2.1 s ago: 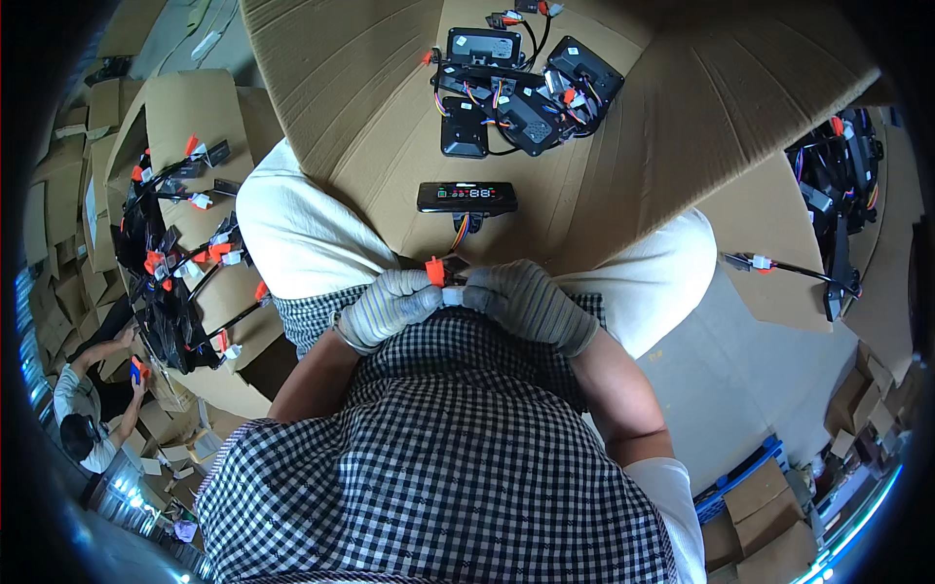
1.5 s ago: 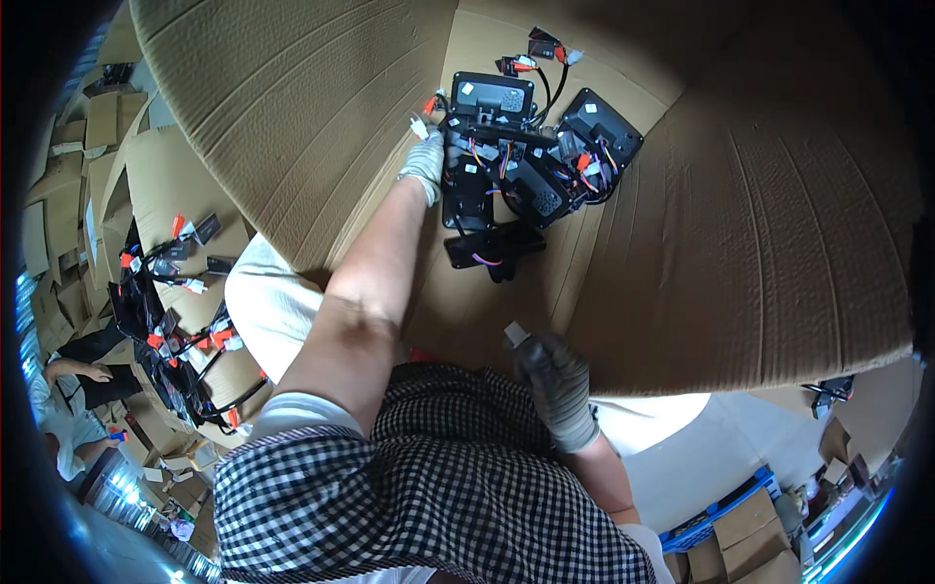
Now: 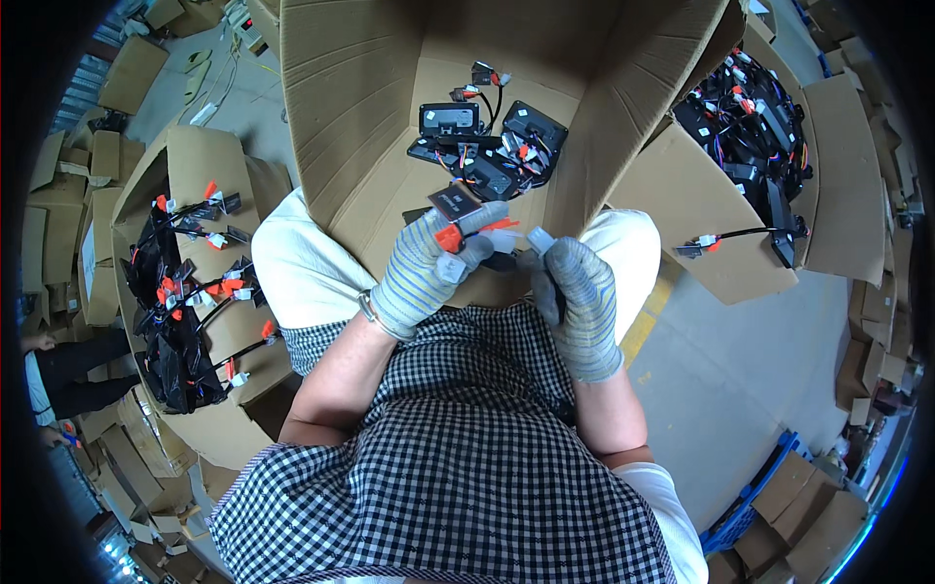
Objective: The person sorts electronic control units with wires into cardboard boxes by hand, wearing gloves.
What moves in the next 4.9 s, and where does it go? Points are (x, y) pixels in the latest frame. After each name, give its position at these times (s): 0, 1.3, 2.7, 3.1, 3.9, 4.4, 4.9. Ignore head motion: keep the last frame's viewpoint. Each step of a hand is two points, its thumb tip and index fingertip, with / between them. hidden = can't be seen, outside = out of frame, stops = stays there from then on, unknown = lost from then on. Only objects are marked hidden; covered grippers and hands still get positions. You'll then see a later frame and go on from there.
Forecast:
small tester with white plug: (545, 260) (426, 338) (428, 262) (418, 332) (436, 336) (433, 336) (449, 282)
slim black wired display unit: hidden (466, 264) (469, 236) (461, 242) (457, 243) (462, 244) (447, 244)
black wired display unit: hidden (406, 264) (405, 220) (405, 241) (405, 247) (410, 244) (398, 246)
left hand: (495, 247)/(493, 213) (414, 348)/(421, 340) (383, 277)/(386, 256) (388, 264)/(392, 258) (421, 341)/(416, 331) (413, 338)/(415, 336) (395, 325)/(392, 316)
right hand: (557, 249)/(527, 268) (441, 339)/(442, 355) (436, 266)/(440, 262) (433, 332)/(431, 327) (450, 334)/(456, 339) (445, 338)/(443, 339) (478, 187)/(474, 204)

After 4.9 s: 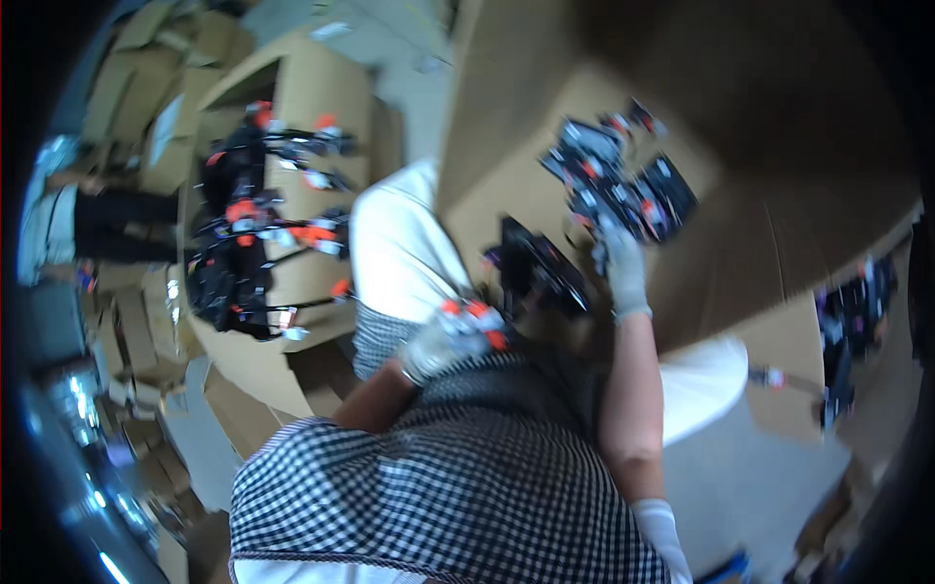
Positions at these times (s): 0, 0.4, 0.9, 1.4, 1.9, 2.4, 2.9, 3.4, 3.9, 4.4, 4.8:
small tester with white plug: (552, 319) (588, 282) (632, 233) (535, 334) (526, 325) (527, 353) (524, 350) (541, 362) (542, 361) (535, 355) (532, 347)
slim black wired display unit: (555, 270) (556, 263) (549, 255) (560, 262) (572, 260) (573, 259) (575, 260) (558, 274) (323, 182) hidden hidden
black wired display unit: (520, 266) (522, 262) (531, 262) (532, 268) (532, 253) (531, 253) (535, 254) (541, 291) (310, 196) hidden hidden
black wired control unit with white sticker: (602, 213) (604, 223) (621, 197) (579, 307) (563, 285) (562, 294) (566, 297) (564, 312) (334, 188) hidden hidden
left hand: (480, 334)/(481, 324) (493, 354)/(510, 338) (483, 303)/(497, 290) (476, 283)/(488, 272) (501, 319)/(506, 309) (508, 330)/(510, 317) (508, 340)/(517, 323) (514, 265)/(519, 267) (106, 73)/(105, 59) (208, 139)/(196, 132) (496, 201)/(494, 157)
right hand: (605, 227)/(594, 241) (565, 268)/(567, 264) (643, 242)/(619, 229) (544, 327)/(535, 332) (546, 330)/(549, 330) (544, 369)/(535, 370) (539, 364)/(531, 364) (548, 370)/(540, 371) (552, 370)/(543, 372) (542, 362)/(529, 361) (544, 352)/(546, 355)

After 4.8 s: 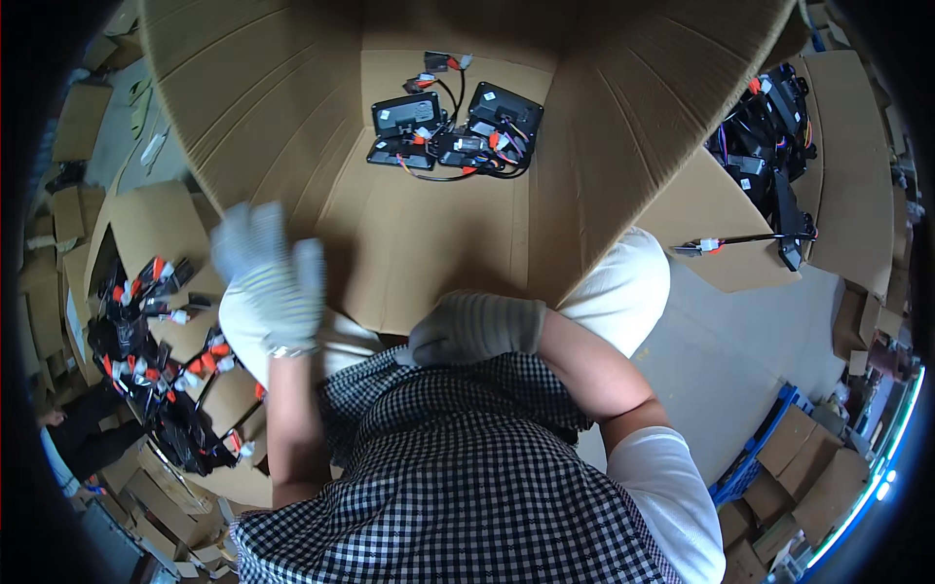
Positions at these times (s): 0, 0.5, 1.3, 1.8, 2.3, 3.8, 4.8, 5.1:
small tester with white plug: (408, 356) (410, 343) (413, 321) (424, 333) (426, 358) (469, 327) (460, 345) (452, 368)
wide black wired control unit: (505, 114) (505, 114) (469, 123) (392, 251) (400, 283) (400, 286) (400, 276) (403, 273)
narrow black wired control unit: (465, 149) (465, 149) (465, 149) (465, 149) (465, 149) (465, 149) (449, 221) (447, 223)
small black wired control unit: hidden hidden hidden (350, 192) (377, 175) stops
left hand: (300, 251)/(268, 220) (519, 174)/(530, 166) (419, 148)/(428, 145) (401, 327)/(398, 312) (426, 388)/(416, 350) (408, 371)/(406, 357) (426, 355)/(424, 341) (436, 364)/(427, 348)
right hand: (417, 358)/(428, 353) (425, 327)/(435, 329) (430, 329)/(427, 321) (435, 340)/(433, 334) (434, 352)/(423, 352) (477, 342)/(466, 345) (468, 350)/(466, 344) (466, 365)/(470, 362)

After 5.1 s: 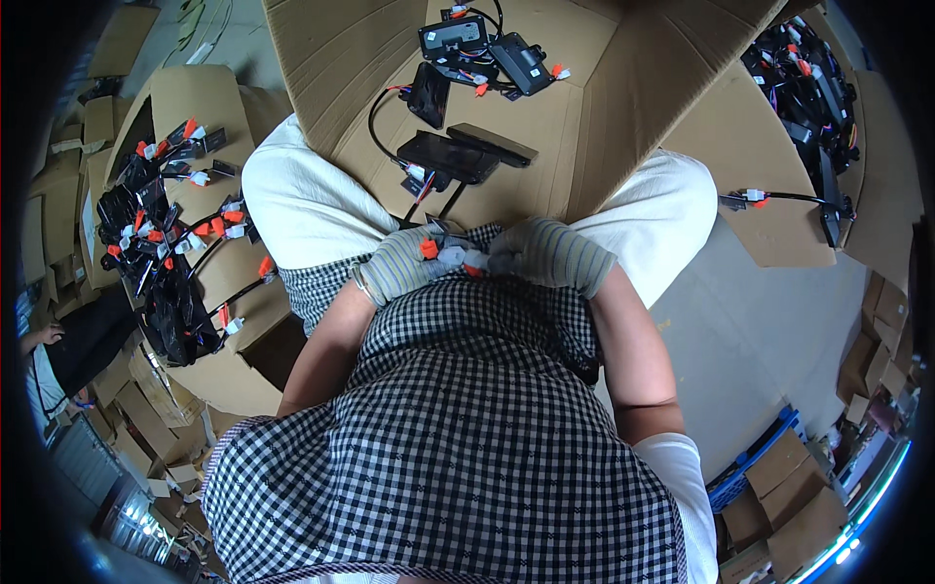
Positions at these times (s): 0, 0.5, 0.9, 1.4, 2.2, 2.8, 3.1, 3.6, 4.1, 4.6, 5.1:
small tester with white plug: (479, 261) (475, 255) (469, 247) (477, 221) (491, 173) (465, 181) (478, 186) (480, 179) (479, 180) (475, 185) (475, 198)
wide black wired control unit: (446, 156) (448, 151) (452, 145) (493, 128) (417, 113) (421, 125) (425, 129) (432, 120) (436, 108) stops
narrow black wired control unit: (489, 145) (493, 137) (499, 126) (534, 99) (477, 109) (489, 136) (489, 135) (494, 120) (494, 111) (496, 108) (503, 112)
small black wired control unit: (428, 93) (428, 93) (428, 93) (428, 93) (428, 93) (473, 112) (485, 113) (508, 88) stops
left hand: (462, 256)/(454, 244) (454, 262)/(453, 238) (455, 258)/(451, 242) (471, 126)/(472, 105) (428, 148)/(426, 152) (434, 179)/(430, 180) (454, 205)/(455, 188) (465, 195)/(461, 175) (468, 190)/(464, 169) (455, 190)/(460, 172) (464, 207)/(456, 197)
right hand: (495, 258)/(499, 260) (484, 256)/(492, 258) (482, 254)/(487, 254) (619, 208)/(603, 219) (506, 187)/(494, 197) (483, 182)/(459, 188) (481, 176)/(463, 185) (482, 190)/(476, 185) (487, 191)/(474, 181) (484, 200)/(475, 194) (477, 184)/(464, 205)

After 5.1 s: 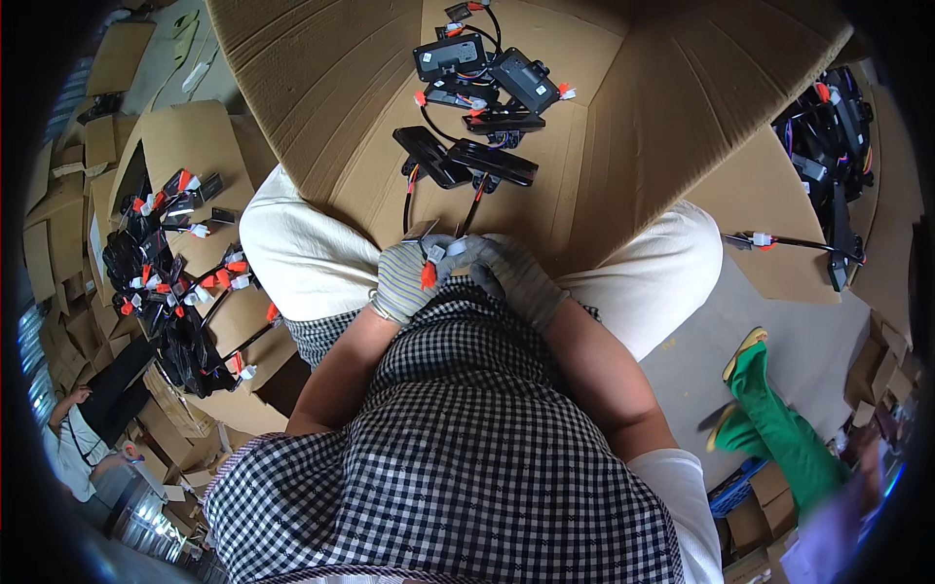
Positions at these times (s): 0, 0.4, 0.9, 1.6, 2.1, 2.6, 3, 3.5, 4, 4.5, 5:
small tester with white plug: (467, 251) (498, 218) (493, 199) (487, 174) (499, 174) (496, 175) (499, 180) (500, 191) (493, 201) (483, 214) (486, 215)
wide black wired control unit: (431, 156) (439, 142) (459, 136) (492, 128) hidden hidden hidden hidden hidden (177, 395) (178, 399)
narrow black wired control unit: (492, 162) (504, 154) (508, 154) (514, 152) hidden hidden hidden hidden hidden hidden hidden
left hand: (459, 256)/(451, 244) (469, 216)/(467, 198) (463, 146)/(461, 129) (427, 107)/(431, 116) (115, 119)/(144, 127) (157, 80)/(188, 94) (375, 4)/(387, 32) (699, 96)/(679, 99) (129, 291)/(135, 287) (159, 317)/(174, 294) (159, 321)/(175, 296)
right hand: (469, 239)/(458, 257) (502, 226)/(496, 224) (459, 214)/(457, 196) (492, 166)/(483, 190) (498, 170)/(488, 187) (497, 172)/(491, 190) (493, 179)/(494, 187) (496, 190)/(500, 194) (511, 185)/(511, 201) (476, 184)/(479, 207) (480, 184)/(484, 208)

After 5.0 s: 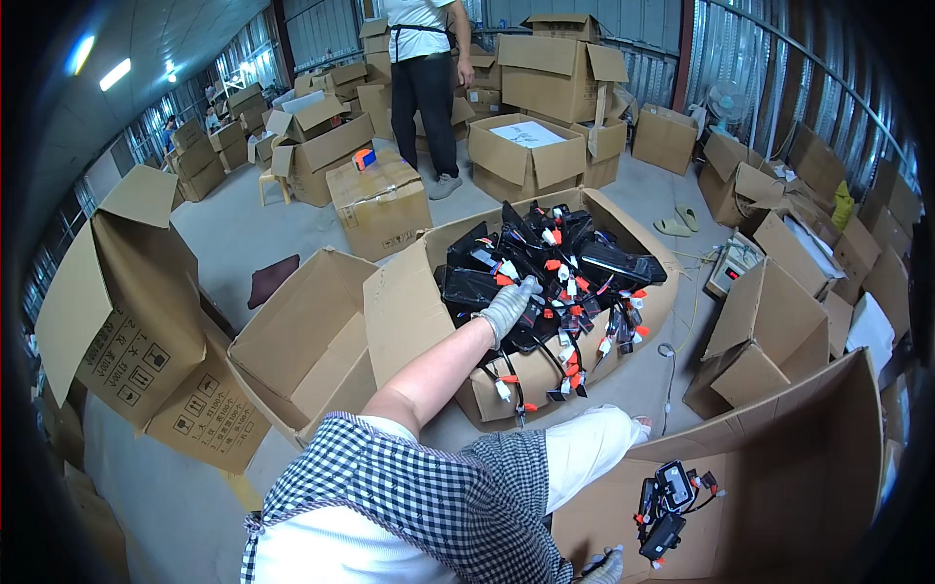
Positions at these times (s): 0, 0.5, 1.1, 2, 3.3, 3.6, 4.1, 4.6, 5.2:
small tester with white plug: (602, 556) (601, 560) (604, 560) (626, 571) hidden (646, 533) (624, 555) (587, 550) (585, 540)
black wired control unit with grey label: (675, 486) (675, 486) (675, 486) (675, 486) (686, 501) (683, 508) (627, 536) (611, 552) (607, 537)
left hand: (531, 277)/(540, 293) (634, 556)/(665, 562) (584, 521)/(583, 514) (582, 530)/(587, 529) (691, 502)/(682, 508) (700, 471)/(699, 467) (632, 516)/(629, 519) (591, 539)/(590, 534) (573, 520)/(587, 512)
right hand: (624, 550)/(605, 554) (611, 551)/(613, 549) (619, 553)/(612, 549) (636, 572)/(620, 568) (619, 543)/(632, 536) (641, 536)/(641, 532) (629, 558)/(603, 551) (580, 552)/(571, 554) (571, 546)/(566, 548)

